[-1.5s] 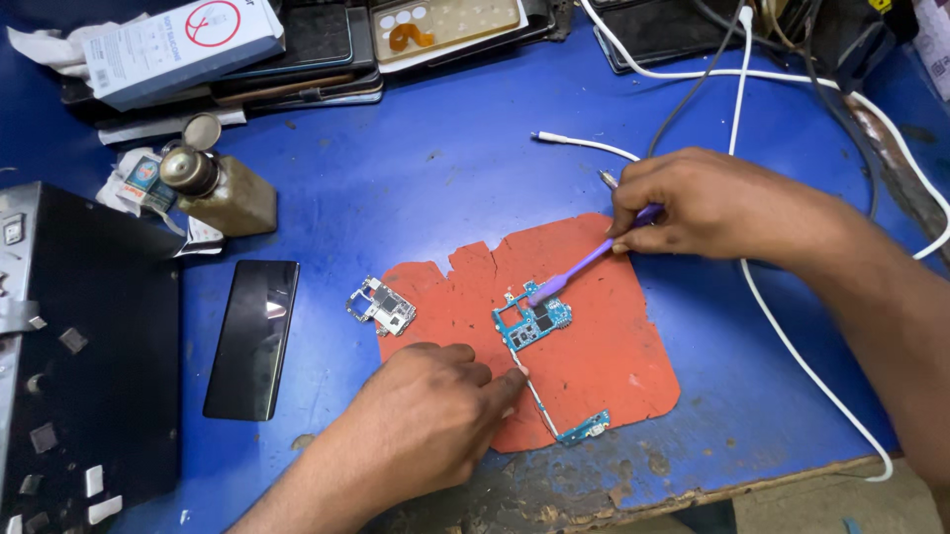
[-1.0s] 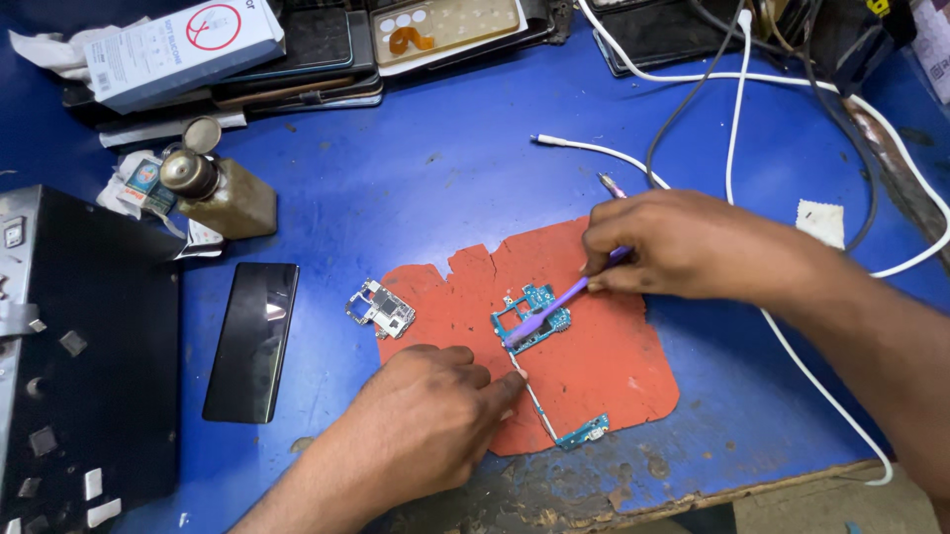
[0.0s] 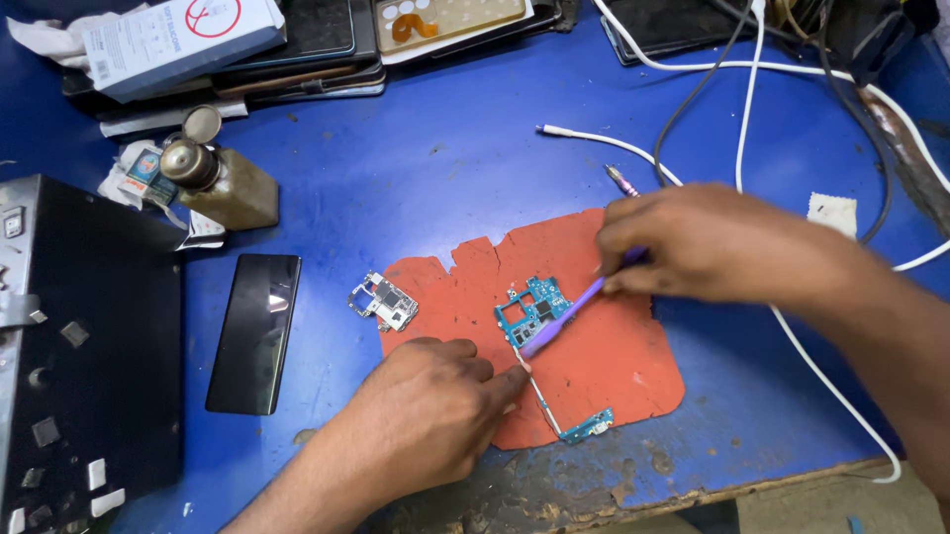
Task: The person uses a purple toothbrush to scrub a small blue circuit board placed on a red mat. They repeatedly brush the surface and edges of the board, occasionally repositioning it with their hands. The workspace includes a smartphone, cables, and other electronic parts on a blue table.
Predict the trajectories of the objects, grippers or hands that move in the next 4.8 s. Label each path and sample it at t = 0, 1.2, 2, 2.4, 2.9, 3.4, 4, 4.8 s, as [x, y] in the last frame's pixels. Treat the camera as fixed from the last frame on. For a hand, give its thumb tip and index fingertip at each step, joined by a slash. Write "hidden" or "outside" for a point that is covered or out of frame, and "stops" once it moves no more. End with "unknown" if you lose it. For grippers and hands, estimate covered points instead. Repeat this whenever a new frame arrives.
purple toothbrush: [582, 300] [563, 316] [591, 283] [575, 285] [584, 282] [569, 271] [566, 277] [580, 275]
right hand: [606, 300]/[602, 273] [590, 307]/[589, 282] [596, 295]/[596, 272] [599, 289]/[601, 266] [605, 282]/[602, 259] [609, 260]/[607, 239] [608, 267]/[604, 245] [606, 277]/[605, 256]

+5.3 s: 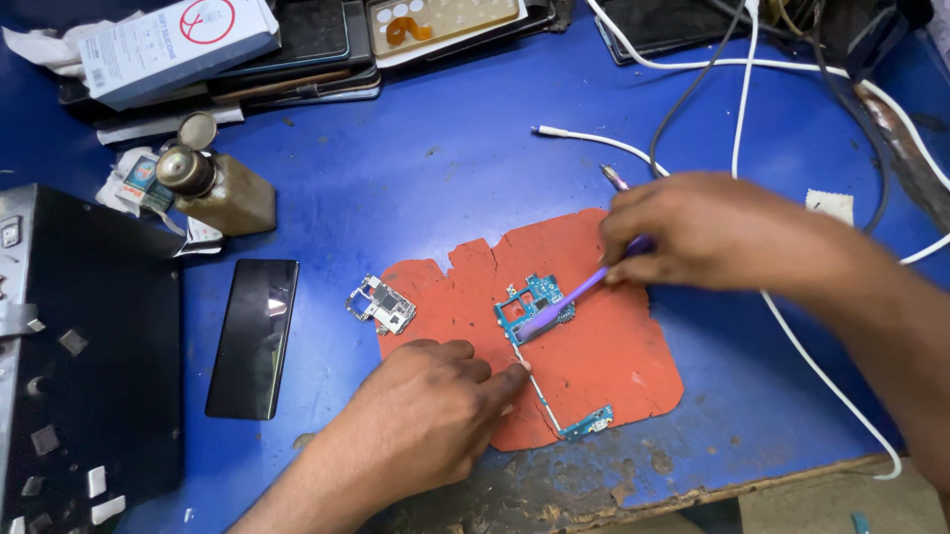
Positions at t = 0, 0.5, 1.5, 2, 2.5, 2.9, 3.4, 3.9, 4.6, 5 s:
purple toothbrush: [585, 286] [566, 295] [565, 305] [593, 290] [574, 301] [598, 265] [563, 297] [606, 157] [592, 280] [569, 319]
blue circuit board with long thin arm: [534, 311] [534, 311] [534, 311] [534, 311] [534, 311] [534, 311] [532, 314] [372, 231] [297, 158] [297, 158]
silver and black circuit board: [383, 304] [383, 304] [383, 304] [383, 304] [383, 304] [383, 304] [383, 304] [383, 304] [503, 370] [508, 361]
left hand: [486, 415]/[511, 373] [488, 416]/[513, 374] [489, 416]/[514, 373] [487, 418]/[514, 375] [491, 417]/[515, 374] [490, 416]/[515, 373] [499, 403]/[528, 369] [401, 286]/[403, 273] [523, 409]/[532, 295] [517, 408]/[537, 279]
right hand: [609, 289]/[605, 266] [613, 282]/[609, 259] [611, 290]/[608, 266] [610, 296]/[603, 274] [605, 296]/[600, 273] [603, 281]/[601, 256] [592, 292]/[590, 267] [626, 168]/[633, 139] [621, 269]/[613, 242] [611, 283]/[596, 282]

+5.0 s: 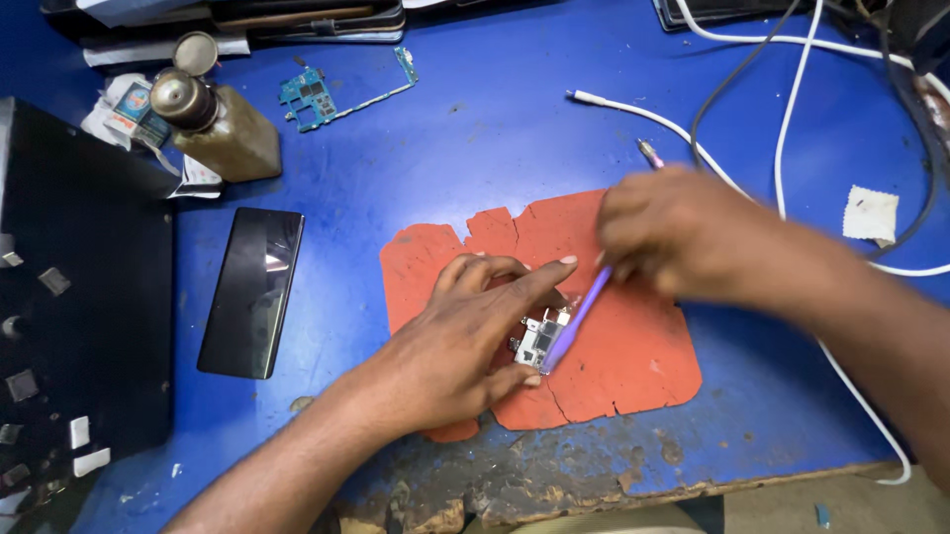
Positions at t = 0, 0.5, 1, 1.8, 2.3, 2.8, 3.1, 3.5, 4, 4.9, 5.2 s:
purple toothbrush: [589, 298] [591, 272] [589, 268] [584, 280] [561, 328] [564, 315] [575, 293] [573, 296] [564, 326] stops
left hand: [530, 386]/[568, 253] [505, 373]/[557, 242] [501, 362]/[553, 235] [496, 363]/[550, 236] [497, 363]/[550, 237] [498, 361]/[557, 239] stops
right hand: [638, 265]/[623, 262] [631, 269]/[606, 252] [631, 269]/[608, 263] [621, 270]/[615, 262] [623, 282]/[612, 280] [625, 278]/[606, 270] [625, 273]/[609, 267] [623, 272]/[611, 268] [631, 279]/[619, 278] [621, 281]/[609, 280] [626, 280]/[617, 279]

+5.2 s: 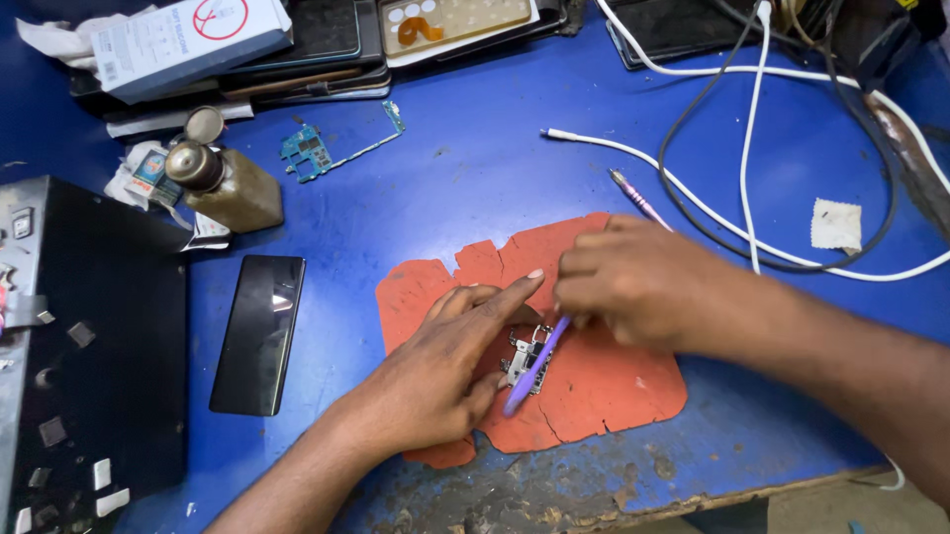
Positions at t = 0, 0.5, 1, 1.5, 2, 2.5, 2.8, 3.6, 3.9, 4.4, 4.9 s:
purple toothbrush: [548, 347] [553, 331] [566, 303] [569, 316] [553, 347] [567, 300] [571, 294] [569, 317] [570, 314] [552, 349] [559, 318]

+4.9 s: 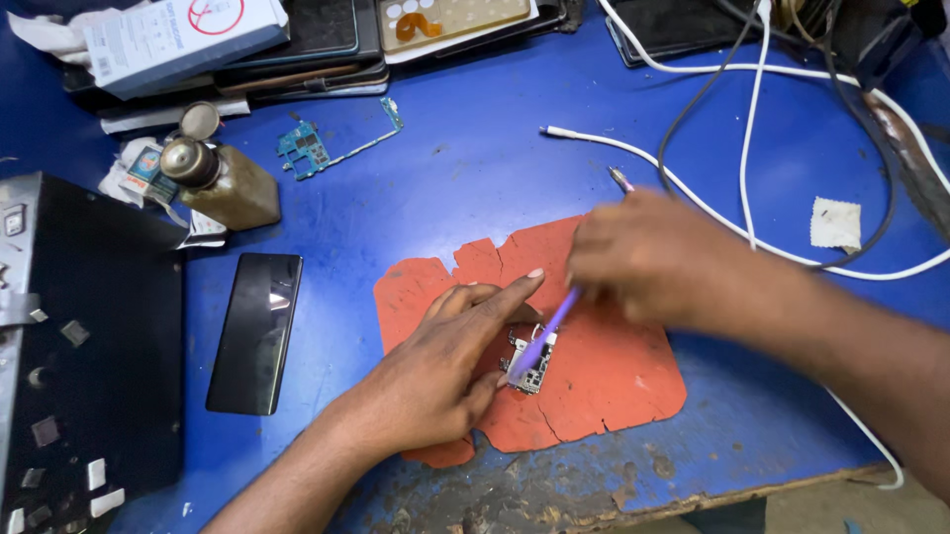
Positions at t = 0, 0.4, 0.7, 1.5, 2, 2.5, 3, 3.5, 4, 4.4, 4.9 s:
purple toothbrush: [558, 316] [554, 336] [551, 348] [564, 309] [577, 299] [555, 342] [559, 317] [570, 298] [559, 337] [585, 285] [501, 276]
left hand: [492, 386]/[535, 271] [493, 385]/[537, 270] [493, 385]/[537, 270] [490, 385]/[536, 269] [491, 384]/[538, 267] [493, 385]/[537, 269] [491, 384]/[538, 268] [493, 385]/[537, 269] [492, 386]/[538, 270] [491, 386]/[537, 269] [524, 371]/[521, 264]
right hand: [609, 296]/[593, 294] [606, 299]/[594, 297] [612, 300]/[595, 302] [612, 287]/[597, 283] [610, 291]/[598, 286] [619, 302]/[600, 299] [611, 296]/[597, 294] [608, 292]/[596, 287] [616, 299]/[592, 298] [611, 292]/[589, 281] [573, 285]/[552, 271]

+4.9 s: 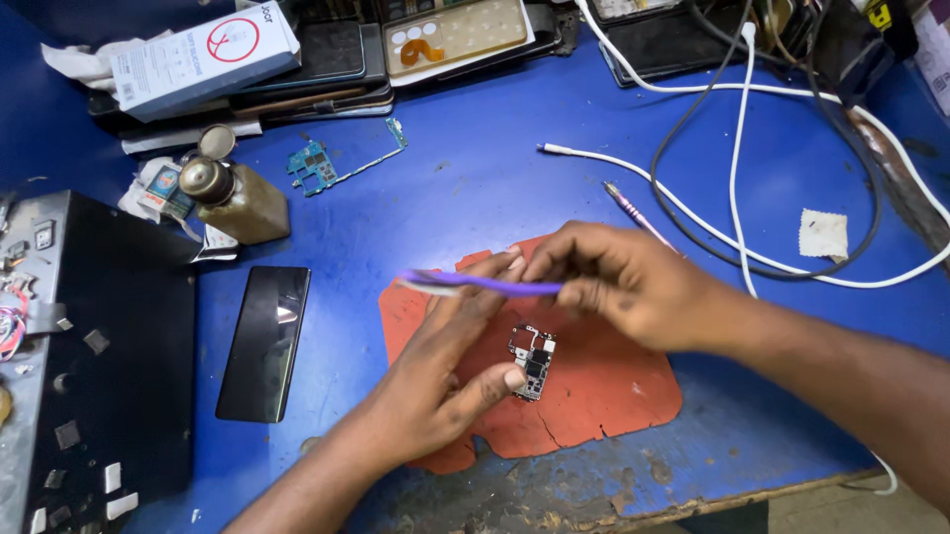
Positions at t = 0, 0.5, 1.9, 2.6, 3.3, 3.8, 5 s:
purple toothbrush: [502, 286] [348, 249] [477, 338] [494, 336] [490, 335] [493, 333] [502, 336]
silver and black circuit board: [530, 363] [530, 363] [534, 340] [537, 343] stops
left hand: [523, 376]/[519, 274] [391, 279]/[417, 273] [429, 347]/[438, 336] [452, 346]/[456, 340] [434, 348]/[450, 341] [441, 344]/[460, 339] [451, 347]/[464, 344]
right hand: [571, 295]/[550, 282] [558, 324]/[527, 301] [578, 343]/[542, 306] [578, 379]/[553, 320] [577, 389]/[548, 319] [583, 385]/[515, 321] [581, 387]/[513, 323]

